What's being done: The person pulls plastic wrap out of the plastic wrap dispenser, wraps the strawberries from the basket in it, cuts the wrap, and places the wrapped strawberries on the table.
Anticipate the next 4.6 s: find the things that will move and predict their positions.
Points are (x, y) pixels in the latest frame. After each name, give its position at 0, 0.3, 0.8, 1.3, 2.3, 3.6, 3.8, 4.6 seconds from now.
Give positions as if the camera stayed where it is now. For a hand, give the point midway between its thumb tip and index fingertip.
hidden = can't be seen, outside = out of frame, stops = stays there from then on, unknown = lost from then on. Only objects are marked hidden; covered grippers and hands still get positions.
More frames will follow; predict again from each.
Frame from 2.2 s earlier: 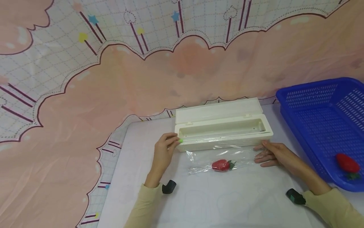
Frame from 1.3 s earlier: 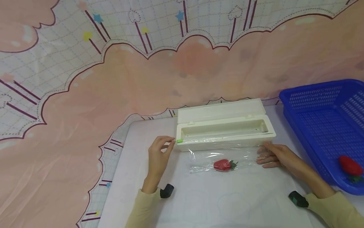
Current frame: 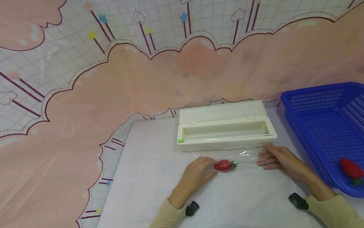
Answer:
red strawberry: (224, 165) (224, 165) (224, 167) (224, 169) (221, 170) stops
sheet of clear plastic wrap: (230, 159) (231, 159) (231, 161) (231, 162) (230, 162) (224, 164) stops
right hand: (258, 150) (258, 149) (260, 149) (266, 147) (261, 149) (222, 174) (221, 174) (220, 172)

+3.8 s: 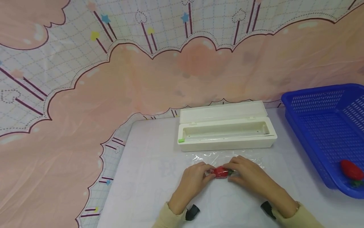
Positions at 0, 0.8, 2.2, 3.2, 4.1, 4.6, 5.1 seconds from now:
left hand: (211, 173) (213, 172) (215, 170) (217, 172) stops

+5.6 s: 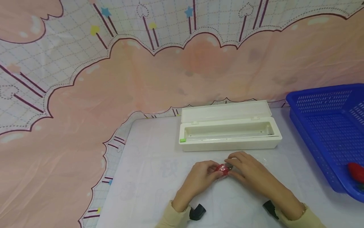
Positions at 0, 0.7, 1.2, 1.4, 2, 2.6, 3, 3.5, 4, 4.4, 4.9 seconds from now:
red strawberry: (224, 168) (217, 160) (219, 165) (220, 166) (225, 169) (227, 170) (227, 167) (226, 164) (225, 162) (223, 160) (222, 159)
sheet of clear plastic wrap: (225, 168) (219, 157) (219, 162) (220, 163) (225, 167) (227, 168) (227, 168) (225, 166) (225, 166) stops
left hand: (218, 170) (213, 160) (218, 164) (217, 164) (221, 168) (222, 171) (223, 170) (222, 165) (220, 162) stops
right hand: (223, 167) (220, 162) (218, 164) (219, 163) (223, 158) (225, 156) (225, 157) (225, 159) (224, 161) (221, 163) (220, 165)

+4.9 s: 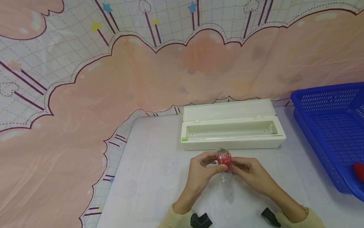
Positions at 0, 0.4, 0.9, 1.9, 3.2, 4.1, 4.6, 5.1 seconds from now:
red strawberry: (224, 159) (223, 157) (223, 157) (221, 162) (218, 156) (225, 164) (228, 166) (229, 167)
sheet of clear plastic wrap: (225, 164) (224, 162) (224, 162) (223, 162) (221, 151) (226, 158) (228, 164) (229, 167)
left hand: (221, 160) (215, 154) (218, 157) (219, 161) (214, 152) (220, 158) (223, 163) (224, 164)
right hand: (222, 164) (222, 161) (219, 165) (225, 162) (227, 161) (227, 158) (226, 157) (228, 160)

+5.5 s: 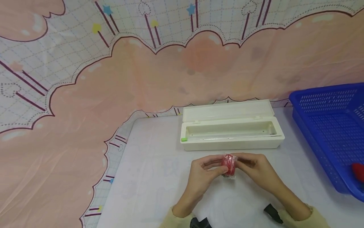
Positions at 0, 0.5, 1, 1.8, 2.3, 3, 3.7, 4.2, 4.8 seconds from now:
red strawberry: (229, 165) (228, 163) (228, 161) (229, 165) (228, 163) (227, 158) (223, 159) stops
sheet of clear plastic wrap: (229, 165) (228, 163) (228, 161) (229, 165) (228, 163) (227, 158) (223, 159) stops
left hand: (223, 162) (222, 163) (225, 162) (225, 169) (221, 161) (217, 157) (215, 156) (219, 156) (219, 158)
right hand: (228, 160) (225, 160) (226, 158) (223, 161) (227, 160) (231, 159) (224, 168) (226, 171) (223, 160)

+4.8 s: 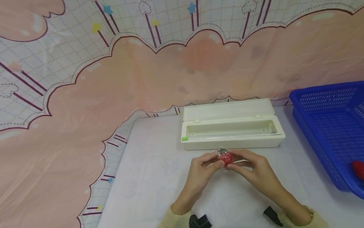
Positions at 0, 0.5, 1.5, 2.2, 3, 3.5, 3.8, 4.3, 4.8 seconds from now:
red strawberry: (225, 158) (225, 158) (196, 160) (173, 165) (168, 166) stops
sheet of clear plastic wrap: (225, 158) (225, 158) (196, 160) (173, 165) (168, 166) stops
left hand: (220, 157) (219, 157) (189, 159) (168, 163) (162, 163) (161, 163) (157, 160) (162, 152) (176, 144)
right hand: (224, 160) (224, 160) (229, 159) (244, 159) (250, 157) (251, 156) (253, 155) (255, 148) (253, 142)

